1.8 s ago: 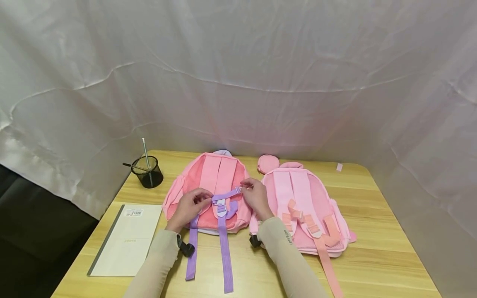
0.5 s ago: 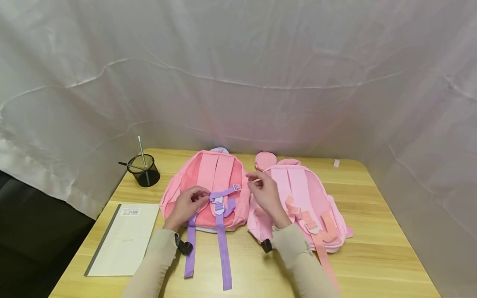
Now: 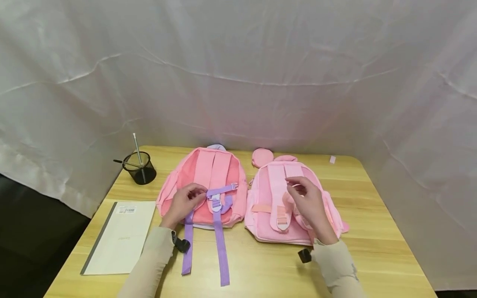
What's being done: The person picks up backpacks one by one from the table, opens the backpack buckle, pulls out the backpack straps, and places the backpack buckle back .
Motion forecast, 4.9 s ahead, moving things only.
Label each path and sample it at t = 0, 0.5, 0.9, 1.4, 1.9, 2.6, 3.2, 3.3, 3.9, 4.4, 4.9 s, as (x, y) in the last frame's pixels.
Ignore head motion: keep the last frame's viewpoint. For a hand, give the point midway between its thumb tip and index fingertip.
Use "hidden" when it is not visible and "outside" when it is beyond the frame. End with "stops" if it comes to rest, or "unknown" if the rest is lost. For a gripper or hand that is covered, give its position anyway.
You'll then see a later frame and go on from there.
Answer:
left hand: (208, 193) (215, 193) (264, 204) (293, 205) (289, 204) (286, 203) (286, 206) (286, 207) (284, 204) (283, 201) (279, 202)
right hand: (288, 183) (297, 201) (293, 207) (293, 207) (292, 202) (289, 204) (288, 210) (289, 211) (295, 210) (297, 206) (300, 207)

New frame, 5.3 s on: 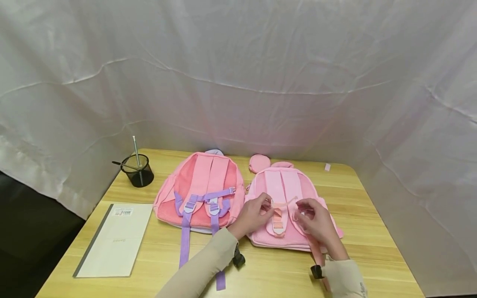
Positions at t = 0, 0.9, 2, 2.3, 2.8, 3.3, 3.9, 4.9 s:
right hand: (298, 207) (280, 206) (278, 205) (284, 206) (281, 206) (284, 203) (282, 204) (286, 201)

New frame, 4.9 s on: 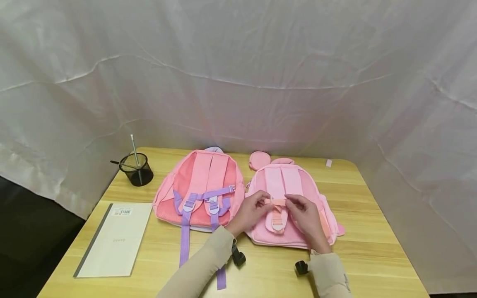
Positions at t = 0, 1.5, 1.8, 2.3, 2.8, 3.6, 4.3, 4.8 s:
right hand: (286, 199) (279, 206) (279, 205) (280, 204) (281, 203) (281, 202) stops

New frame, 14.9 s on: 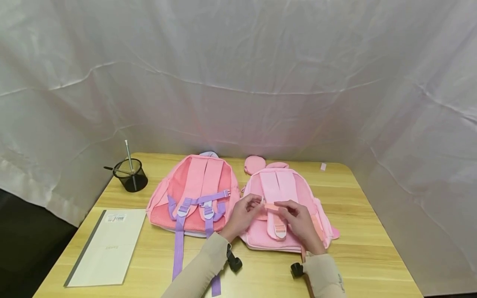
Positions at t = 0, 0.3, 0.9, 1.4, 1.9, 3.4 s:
peach backpack strap with buckle: (271, 207) (271, 205) (269, 201) (265, 198) (259, 204) (257, 207)
left hand: (265, 203) (264, 201) (263, 194) (257, 191) (248, 191) (243, 200)

